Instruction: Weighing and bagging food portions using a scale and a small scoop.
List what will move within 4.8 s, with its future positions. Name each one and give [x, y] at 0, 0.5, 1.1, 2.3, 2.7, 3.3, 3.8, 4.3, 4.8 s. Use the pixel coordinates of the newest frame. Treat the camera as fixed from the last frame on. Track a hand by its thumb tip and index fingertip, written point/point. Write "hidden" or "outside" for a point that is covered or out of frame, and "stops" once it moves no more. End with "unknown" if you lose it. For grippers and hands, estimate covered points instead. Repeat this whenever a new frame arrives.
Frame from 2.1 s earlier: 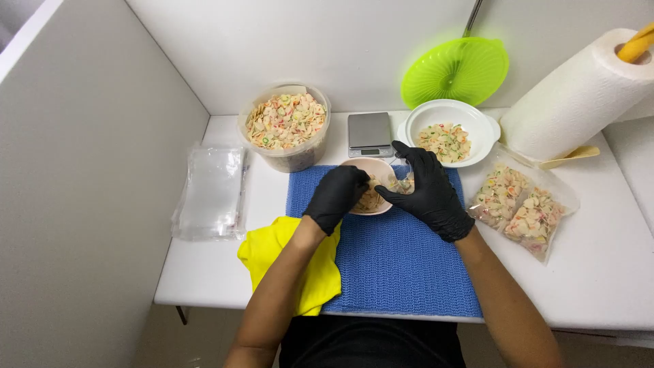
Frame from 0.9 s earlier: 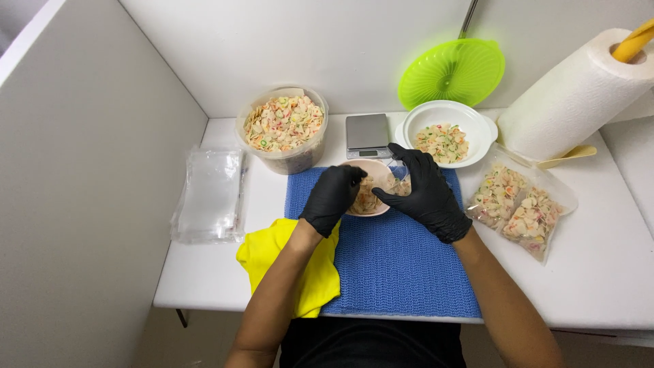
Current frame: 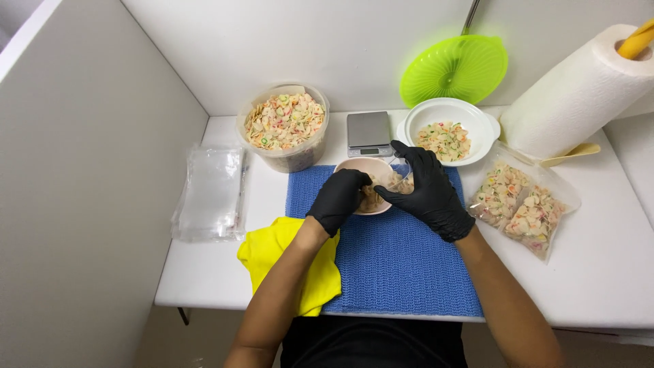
clear plastic bag partly filled with colorful chips: [399, 182] [397, 180] [450, 179] [432, 169] [412, 177] [406, 183] [408, 181] [406, 180] [401, 179]
left hand: [366, 192]/[373, 184] [383, 167]/[386, 155] [414, 221]/[397, 139] [372, 162]/[361, 132] [373, 188]/[370, 173] [364, 185]/[365, 179] [355, 152]/[360, 132] [372, 195]/[370, 189] [376, 160]/[378, 148]
right hand: [368, 196]/[397, 144] [373, 193]/[396, 145] [455, 146]/[482, 101] [417, 155]/[446, 106] [390, 177]/[413, 126] [379, 186]/[396, 133] [379, 184]/[396, 133] [379, 185]/[395, 134] [375, 183]/[389, 138]

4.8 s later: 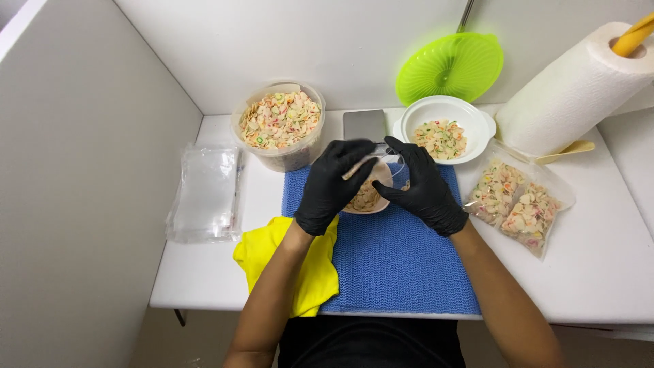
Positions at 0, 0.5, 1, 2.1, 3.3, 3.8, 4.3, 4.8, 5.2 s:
left hand: [374, 158]/[376, 147] [373, 194]/[373, 189] [362, 185]/[362, 179] [370, 193]/[368, 189] [362, 181]/[361, 172] [364, 176]/[365, 162] [360, 182]/[361, 178] [360, 161]/[362, 154] [365, 185]/[365, 184]

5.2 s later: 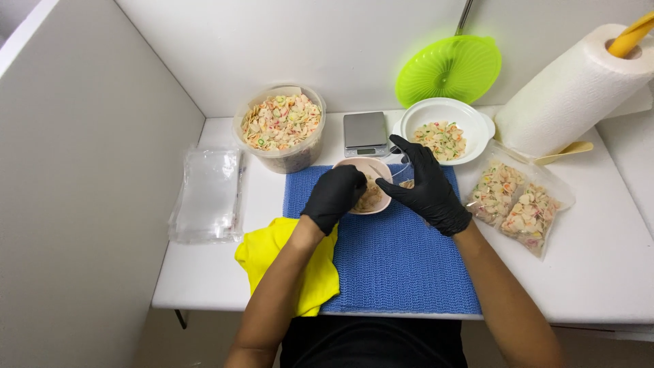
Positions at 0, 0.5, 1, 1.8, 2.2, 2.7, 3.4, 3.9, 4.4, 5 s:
left hand: [364, 186]/[364, 185] [354, 155]/[364, 132] [357, 176]/[361, 168] [355, 149]/[353, 127] [357, 193]/[366, 184] [368, 158]/[380, 145] [363, 194]/[363, 184] [361, 194]/[365, 186] [357, 155]/[360, 150] [373, 198]/[372, 188]

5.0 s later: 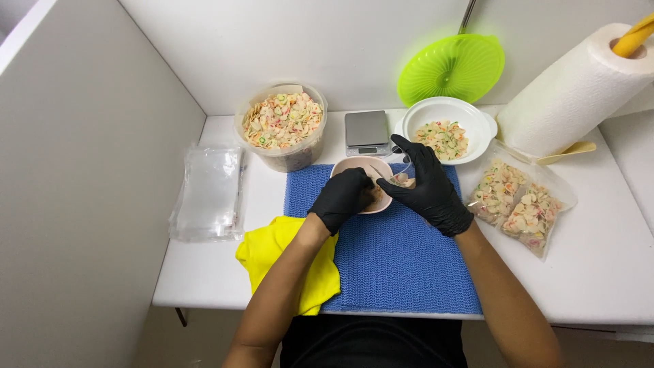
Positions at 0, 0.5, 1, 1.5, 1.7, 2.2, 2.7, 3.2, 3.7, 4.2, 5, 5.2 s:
left hand: [374, 198]/[373, 188] [358, 185]/[361, 181] [363, 152]/[370, 134] [360, 190]/[364, 186] [361, 159]/[363, 156] [361, 196]/[362, 184] [360, 151]/[363, 150] [369, 172]/[364, 157] [359, 163]/[360, 160] [356, 160]/[362, 140] [381, 162]/[382, 150] [357, 150]/[363, 140]
right hand: [377, 180]/[395, 134] [377, 182]/[393, 135] [377, 183]/[393, 134] [376, 183]/[392, 136] [376, 184]/[393, 136] [376, 184]/[392, 136] [374, 182]/[391, 135] [380, 180]/[401, 134] [376, 187]/[391, 141] [379, 186]/[397, 138] [371, 190]/[391, 144] [367, 192]/[392, 142]

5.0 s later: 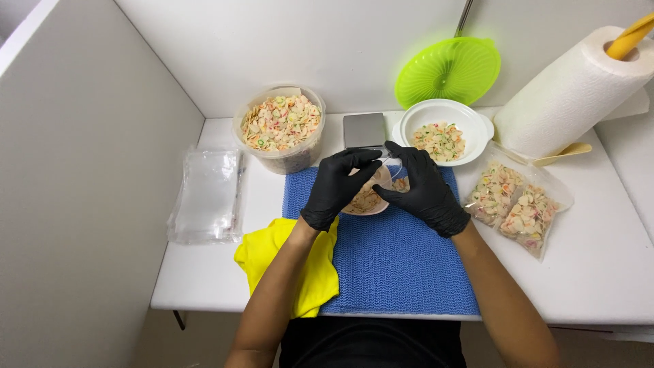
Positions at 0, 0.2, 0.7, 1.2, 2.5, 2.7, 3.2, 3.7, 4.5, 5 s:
clear plastic bag partly filled with colorful chips: [398, 181] [398, 181] [396, 181] [398, 181] [396, 180] [394, 180] [394, 179] [436, 174] [411, 168] [428, 180]
left hand: [381, 163]/[382, 151] [357, 152]/[362, 142] [360, 184]/[363, 180] [364, 155]/[366, 142] [364, 177]/[365, 165] [368, 194]/[368, 185] [362, 156]/[362, 151] [367, 153]/[360, 127] [418, 222]/[392, 136] [379, 164]/[366, 134]
right hand: [371, 191]/[390, 145] [367, 193]/[391, 143] [369, 191]/[386, 140] [369, 187]/[378, 133] [368, 183]/[381, 138] [367, 183]/[380, 138] [368, 184]/[379, 140] [409, 162]/[432, 125] [392, 156]/[425, 111] [416, 165]/[435, 126]

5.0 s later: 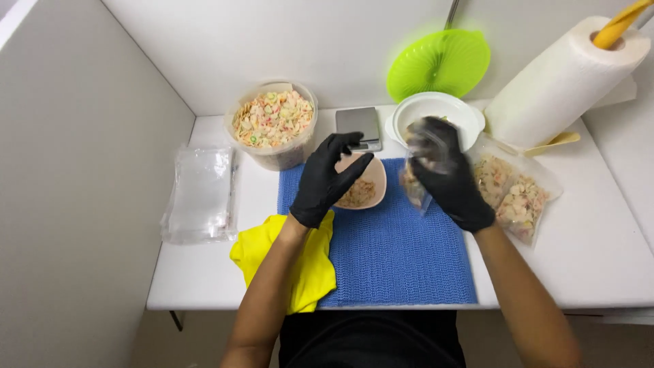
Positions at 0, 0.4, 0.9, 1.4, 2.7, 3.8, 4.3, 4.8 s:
clear plastic bag partly filled with colorful chips: [421, 174] [411, 163] [402, 161] [393, 163] stops
left hand: [372, 159]/[358, 129] [358, 192]/[354, 179] [352, 188]/[353, 179] [361, 171]/[359, 160] [357, 144]/[361, 135] [358, 151]/[363, 145] [368, 193]/[366, 178] [355, 174]/[360, 170]
right hand: [409, 159]/[427, 120] [386, 158]/[399, 98] [374, 157]/[404, 98] [367, 168]/[386, 116] stops

